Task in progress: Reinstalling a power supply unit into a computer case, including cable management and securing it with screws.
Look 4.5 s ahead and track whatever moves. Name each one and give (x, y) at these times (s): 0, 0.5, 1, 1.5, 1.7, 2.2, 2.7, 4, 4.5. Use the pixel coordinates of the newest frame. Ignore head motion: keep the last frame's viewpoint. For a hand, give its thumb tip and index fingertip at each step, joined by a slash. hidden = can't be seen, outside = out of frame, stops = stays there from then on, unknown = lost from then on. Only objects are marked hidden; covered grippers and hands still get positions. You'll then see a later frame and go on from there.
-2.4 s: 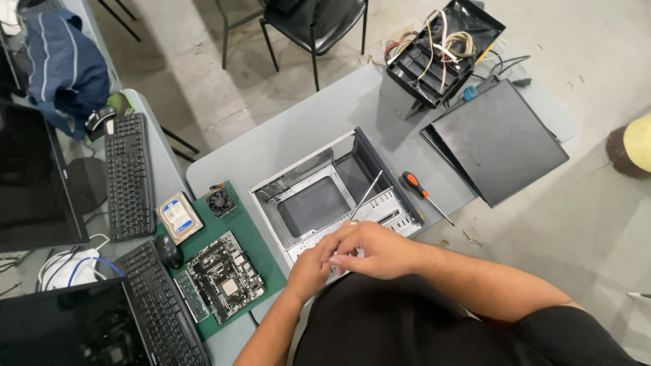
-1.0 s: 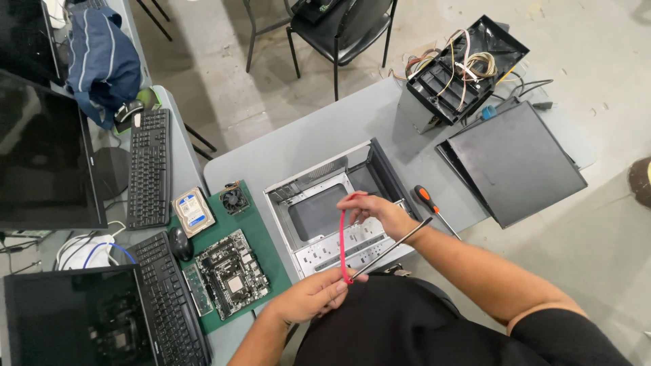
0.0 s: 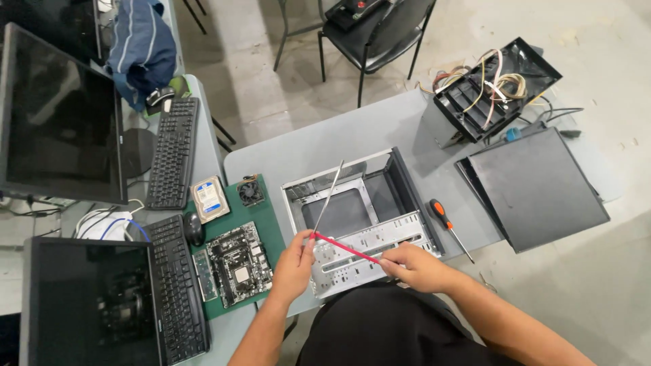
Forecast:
long green-handled screwdriver: (313, 233) (339, 246) (345, 247) (334, 281) (339, 283) (353, 287) (346, 246) (347, 280) (346, 290)
red SATA cable: (351, 250) (353, 273) (316, 204) (351, 209) (360, 224) (365, 285) (380, 249) (343, 260) (366, 261)
left hand: (312, 241)/(316, 235) (339, 254)/(349, 252) (340, 256)/(339, 268) (348, 268)/(353, 285) (350, 286)/(362, 288) (345, 294)/(350, 294) (340, 252)/(347, 251) (348, 275)/(350, 281) (341, 293)/(362, 293)
right hand: (381, 262)/(397, 275) (381, 283)/(353, 284) (344, 278)/(331, 279) (346, 276)/(349, 266) (354, 293)/(357, 281) (340, 280)/(348, 290) (349, 243)/(368, 262) (335, 217)/(331, 238) (379, 235)/(382, 275)

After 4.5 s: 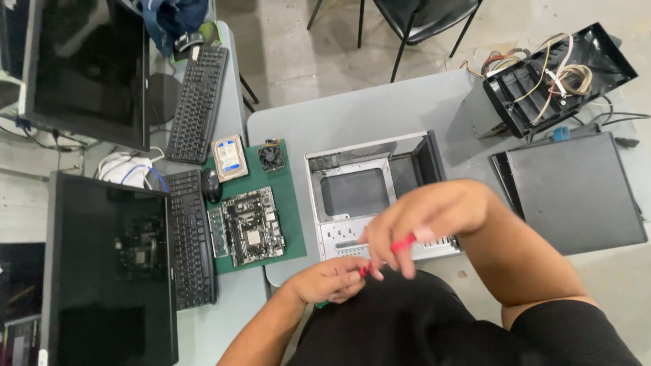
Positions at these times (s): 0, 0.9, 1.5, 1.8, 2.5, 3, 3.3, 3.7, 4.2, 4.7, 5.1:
long green-handled screwdriver: (362, 272) (360, 246) (345, 200) (350, 204) (355, 188) (356, 195) (359, 199) (375, 265) (360, 252) (354, 217) (355, 219)
red SATA cable: (392, 250) (365, 242) (378, 215) (371, 221) (370, 194) (370, 204) (369, 204) (388, 256) (399, 261) (385, 249) (386, 245)
left hand: (357, 275)/(378, 278) (362, 246)/(370, 260) (342, 209)/(350, 202) (348, 213)/(358, 208) (352, 198)/(364, 193) (354, 204)/(363, 195) (357, 207)/(360, 208) (383, 267)/(367, 272) (366, 254)/(354, 265) (354, 218)/(350, 237) (356, 221)/(362, 243)
right hand: (421, 230)/(413, 271) (379, 234)/(371, 232) (396, 223)/(400, 232) (378, 231)/(379, 208) (379, 204)/(372, 196) (382, 212)/(388, 215) (384, 210)/(390, 216) (391, 248)/(393, 245) (378, 250)/(394, 266) (367, 223)/(384, 246) (366, 221)/(371, 241)

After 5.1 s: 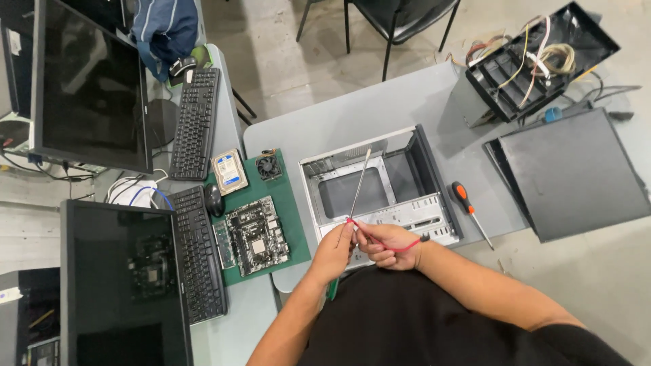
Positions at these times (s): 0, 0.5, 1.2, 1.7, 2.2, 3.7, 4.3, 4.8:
long green-handled screwdriver: (349, 221) (341, 216) (379, 262) (335, 215) (352, 223) (366, 264) (341, 223) (356, 245)
red SATA cable: (380, 244) (362, 232) (376, 226) (360, 222) (374, 238) (365, 241) (354, 235) (366, 237)
left hand: (349, 223)/(358, 243) (341, 215)/(351, 223) (379, 262)/(368, 280) (336, 220)/(336, 202) (352, 217)/(362, 221) (365, 255)/(353, 281) (339, 223)/(342, 246) (367, 247)/(355, 262)
right hand: (359, 222)/(366, 241) (367, 247)/(350, 237) (371, 198)/(386, 204) (378, 226)/(399, 231) (364, 244)/(378, 244) (377, 223)/(353, 228) (362, 250)/(379, 258) (368, 209)/(364, 224)

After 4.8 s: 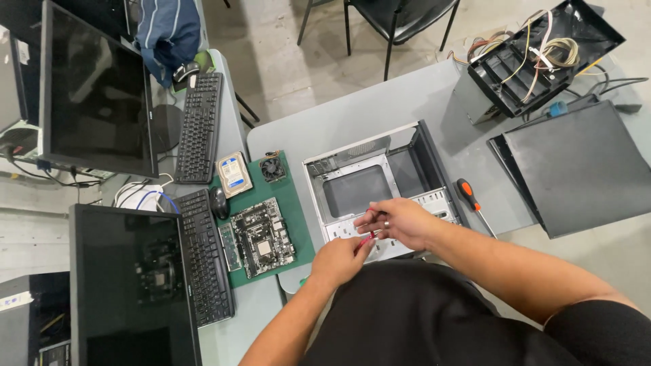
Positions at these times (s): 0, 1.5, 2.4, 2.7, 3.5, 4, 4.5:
long green-handled screwdriver: (361, 242) (345, 234) (320, 267) (322, 256) (330, 251) (321, 253) (315, 268)
red SATA cable: (370, 234) (351, 236) (323, 248) (325, 250) (342, 254) (325, 251) (325, 264)
left hand: (371, 244)/(360, 259) (347, 236)/(335, 254) (320, 246)/(310, 280) (324, 236)/(314, 269) (335, 251)/(322, 264) (323, 257)/(313, 275) (316, 269)/(314, 285)
right hand: (372, 205)/(368, 220) (354, 244)/(357, 262) (326, 255)/(310, 221) (324, 243)/(333, 249) (340, 241)/(340, 267) (333, 260)/(329, 253) (321, 268)/(318, 261)

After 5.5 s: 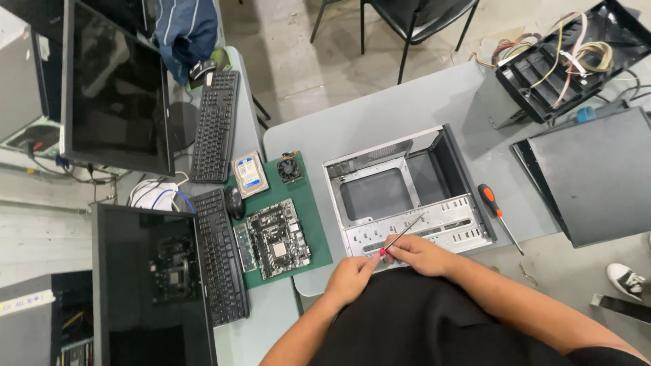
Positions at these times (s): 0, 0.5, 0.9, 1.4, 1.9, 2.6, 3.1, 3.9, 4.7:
long green-handled screwdriver: (380, 253) (395, 240) (383, 243) (386, 239) (386, 237) (386, 233) (388, 232) (395, 229) (398, 238)
red SATA cable: (384, 251) (399, 236) (388, 238) (392, 236) (391, 234) (391, 229) (393, 229) (401, 224) (404, 234)
left hand: (378, 254)/(359, 276) (402, 239)/(391, 266) (380, 235)/(379, 261) (386, 234)/(378, 259) (389, 239)/(380, 257) (389, 230)/(386, 255) (390, 230)/(381, 256) (394, 226)/(390, 257) (399, 234)/(381, 260)
right hand: (388, 249)/(390, 266) (402, 247)/(406, 246) (391, 241)/(395, 254) (397, 241)/(405, 260) (398, 228)/(393, 243) (391, 220)/(392, 242) (401, 232)/(408, 249) (403, 228)/(401, 244) (410, 240)/(407, 251)

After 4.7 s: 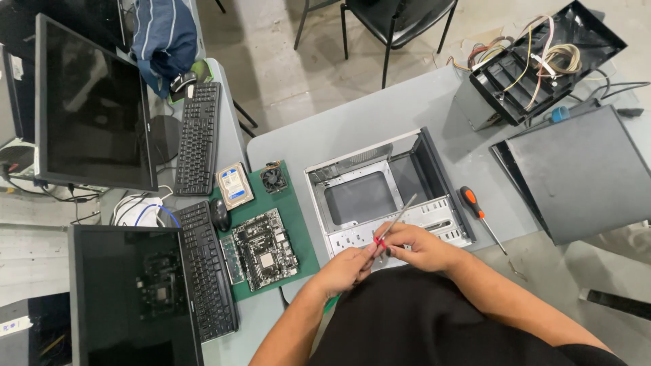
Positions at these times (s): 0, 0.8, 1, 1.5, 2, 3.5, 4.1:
long green-handled screwdriver: (374, 245) (359, 267) (348, 273) (340, 263) (395, 226) (377, 231) (394, 238)
red SATA cable: (379, 241) (356, 258) (347, 268) (345, 258) (399, 224) (384, 225) (403, 233)
left hand: (375, 241)/(359, 268) (360, 263)/(350, 294) (348, 270)/(336, 300) (342, 263)/(333, 284) (393, 228)/(389, 259) (378, 234)/(366, 242) (395, 243)/(383, 255)
right hand: (385, 247)/(383, 258) (351, 244)/(352, 244) (342, 256)/(342, 272) (351, 247)/(356, 263) (415, 241)/(388, 214) (389, 207)/(398, 230) (427, 229)/(425, 252)

